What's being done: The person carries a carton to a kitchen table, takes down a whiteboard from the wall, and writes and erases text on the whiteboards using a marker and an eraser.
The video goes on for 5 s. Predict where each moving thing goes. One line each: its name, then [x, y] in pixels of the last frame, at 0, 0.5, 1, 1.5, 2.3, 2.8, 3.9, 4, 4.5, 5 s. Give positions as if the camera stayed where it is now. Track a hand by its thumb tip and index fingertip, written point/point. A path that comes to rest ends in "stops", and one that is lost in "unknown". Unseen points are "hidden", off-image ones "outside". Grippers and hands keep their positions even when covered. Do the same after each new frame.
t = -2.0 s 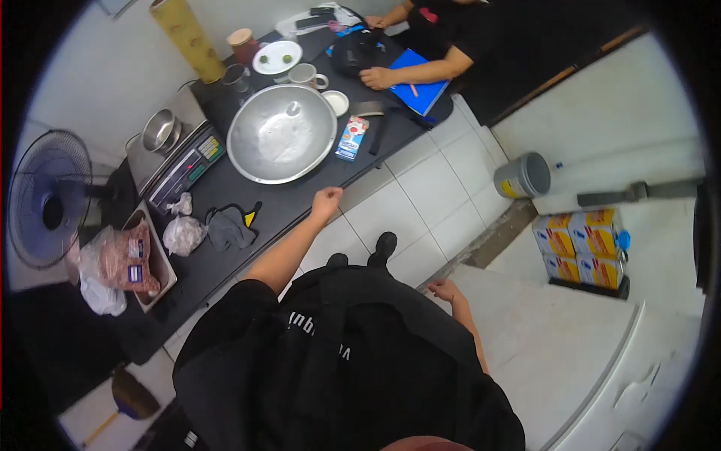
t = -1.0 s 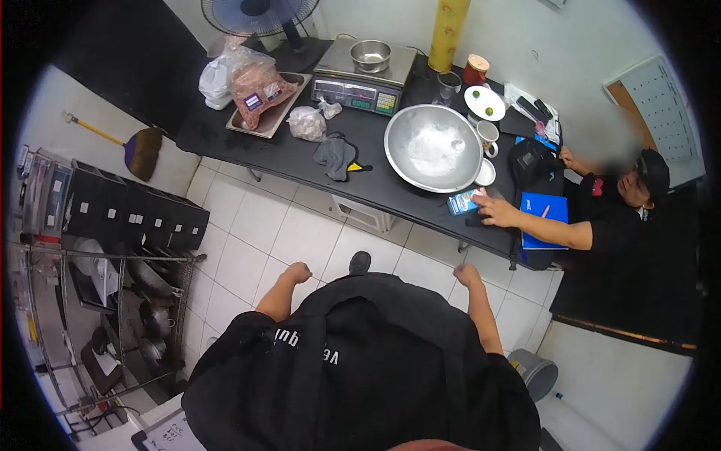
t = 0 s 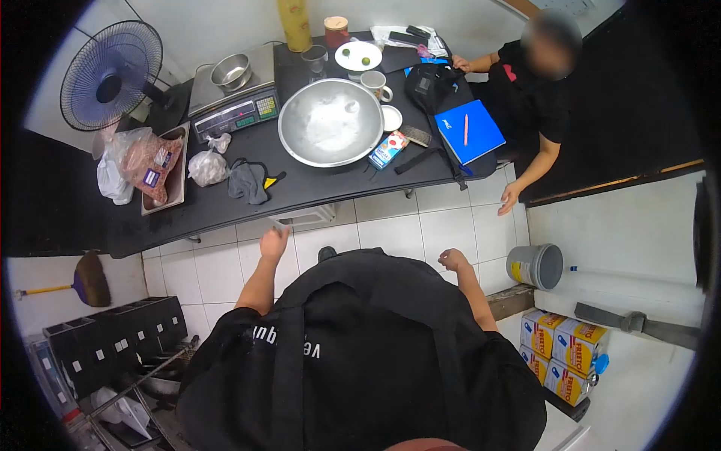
left hand: [288, 230]/[281, 238] [263, 192]/[255, 182] [220, 154]/[217, 146] [249, 155]/[237, 148] [246, 225]/[234, 213] [156, 349]/[171, 347] [57, 382]/[62, 384] [56, 383]/[62, 382] [64, 390]/[62, 388] [57, 388]/[58, 383]
right hand: [438, 261]/[441, 260] [433, 251]/[434, 252] [414, 248]/[417, 246] [412, 269]/[414, 265] [254, 201]/[241, 183] [171, 328]/[172, 320] [46, 355]/[44, 352] unknown

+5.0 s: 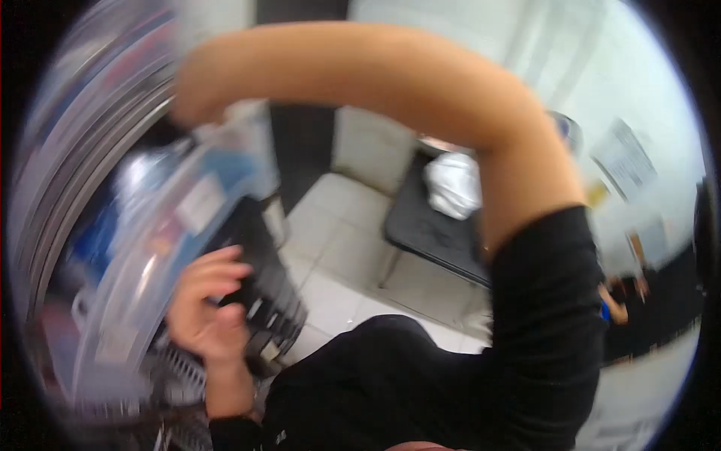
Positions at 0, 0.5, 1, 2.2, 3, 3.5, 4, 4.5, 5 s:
whiteboard with handwritten lists: [624, 160] [624, 160] [624, 160] [624, 160] [624, 160] [624, 160] [628, 164] [630, 170] [626, 180]
white marker: hidden hidden hidden [628, 286] [645, 289] [635, 298] [633, 296] [634, 295] [639, 296]
clear plastic drawer with two labels: [158, 265] [168, 244] [191, 198] hidden hidden hidden hidden hidden hidden
left hand: [235, 304]/[230, 286] [161, 278]/[181, 265] [226, 193]/[205, 164] [624, 292]/[620, 291] [618, 194]/[615, 201] [601, 163]/[598, 157] [603, 157]/[594, 151] [612, 159]/[604, 162] [630, 174]/[625, 171]
right hand: [219, 115]/[209, 112] [197, 113]/[193, 103] [460, 207]/[465, 182] [644, 281]/[638, 286] [651, 289]/[647, 281] [641, 299]/[635, 297] [636, 297]/[633, 295] [638, 297]/[635, 296] [644, 299]/[640, 297]

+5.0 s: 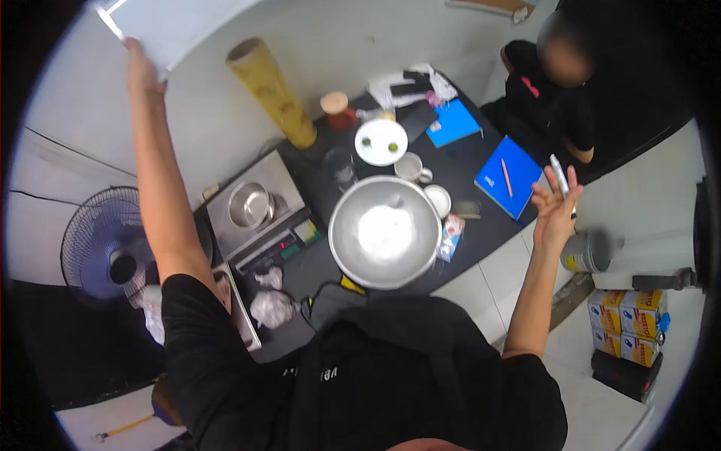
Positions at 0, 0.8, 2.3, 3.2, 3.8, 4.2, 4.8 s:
whiteboard with handwritten lists: [180, 20] [356, 264] [396, 292] [391, 274] stops
white marker: [559, 175] [577, 252] [493, 191] [503, 215] [459, 194] hidden hidden
left hand: [128, 42]/[148, 32] [237, 313]/[258, 297] [326, 355]/[337, 351] [315, 325]/[331, 320] [316, 337]/[331, 331] [316, 357]/[330, 347] [314, 341]/[330, 334]
right hand: [581, 188]/[567, 167] [576, 234]/[573, 220] [486, 187]/[487, 183] [494, 214]/[498, 212] [449, 197]/[448, 194] [437, 202]/[432, 196] [446, 209]/[443, 202]

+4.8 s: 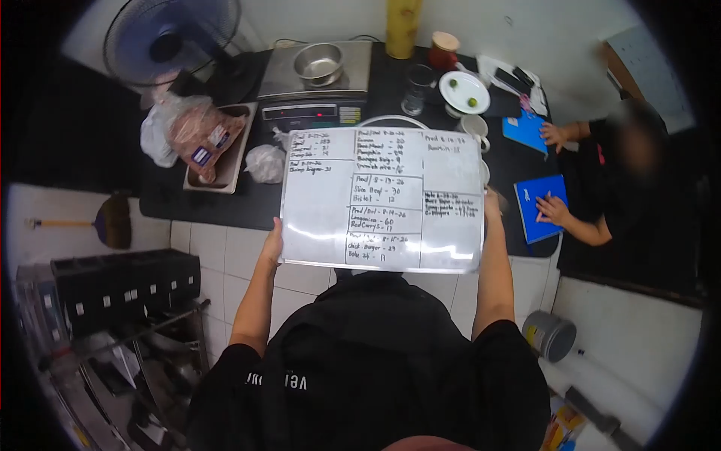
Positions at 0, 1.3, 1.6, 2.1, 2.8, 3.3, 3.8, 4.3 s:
black whiteboard eraser: hidden [490, 216] [504, 214] [501, 214] [299, 221] [300, 212] [294, 210] [336, 159]
left hand: [274, 216]/[293, 223] [272, 202]/[287, 214] [270, 203]/[287, 216] [265, 194]/[281, 205] [256, 187]/[261, 204] [255, 189]/[261, 201] [272, 185]/[279, 195] [275, 181]/[285, 194]
right hand: [474, 188]/[475, 182] [484, 228]/[501, 217] [494, 224]/[507, 218] [524, 227]/[502, 213] [296, 234]/[320, 215] [297, 228]/[314, 206] [293, 225]/[309, 204] [334, 175]/[352, 155]

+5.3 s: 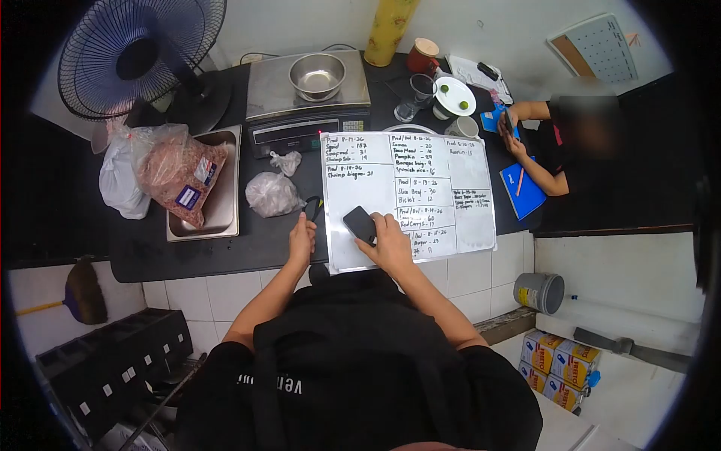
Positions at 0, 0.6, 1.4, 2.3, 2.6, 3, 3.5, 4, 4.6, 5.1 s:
black whiteboard eraser: [360, 224] [359, 224] [365, 231] [386, 145] stops
left hand: [302, 213]/[313, 228] [311, 220]/[317, 225] [309, 222]/[313, 221] [320, 203]/[326, 205] [324, 202]/[329, 210] [323, 201]/[329, 212] [323, 201]/[328, 210] [322, 199]/[326, 211] [323, 198]/[327, 202] [323, 198]/[327, 202]
right hand: [359, 242]/[375, 217] [358, 241]/[376, 219] [362, 247]/[380, 224] [386, 159]/[399, 141] [383, 157]/[395, 140] [382, 156]/[395, 140] [381, 155]/[394, 139] [382, 155]/[396, 140] [384, 156]/[398, 142] [387, 157]/[401, 143]

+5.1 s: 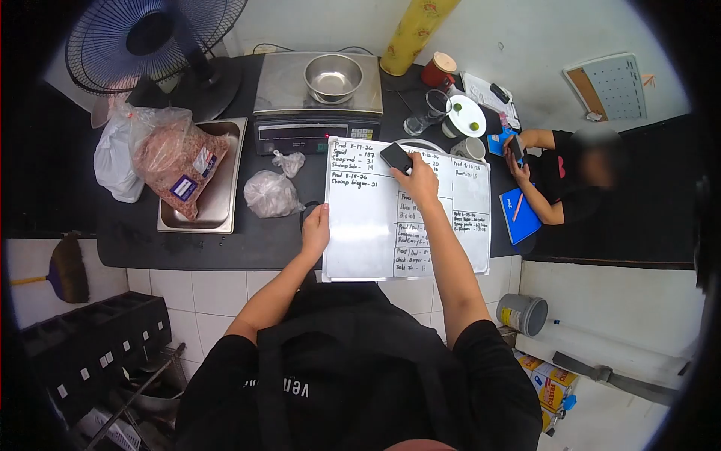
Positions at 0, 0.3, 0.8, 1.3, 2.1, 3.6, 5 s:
whiteboard with handwritten lists: [408, 210] [413, 214] [414, 217] [413, 216] [416, 216] [216, 154] [219, 155]
black whiteboard eraser: [397, 158] [406, 164] [402, 162] [400, 160] [466, 192] [345, 227] [390, 258]
left hand: [325, 206]/[328, 210] [324, 206]/[328, 214] [322, 206]/[328, 213] [315, 205]/[324, 214] [310, 205]/[319, 213] [114, 291]/[123, 256] [105, 264]/[120, 232]
right hand: [395, 171]/[411, 158] [403, 176]/[419, 166] [399, 177]/[414, 167] [395, 175]/[413, 164] [478, 188]/[477, 178] [352, 233]/[357, 197] [387, 271]/[400, 239]

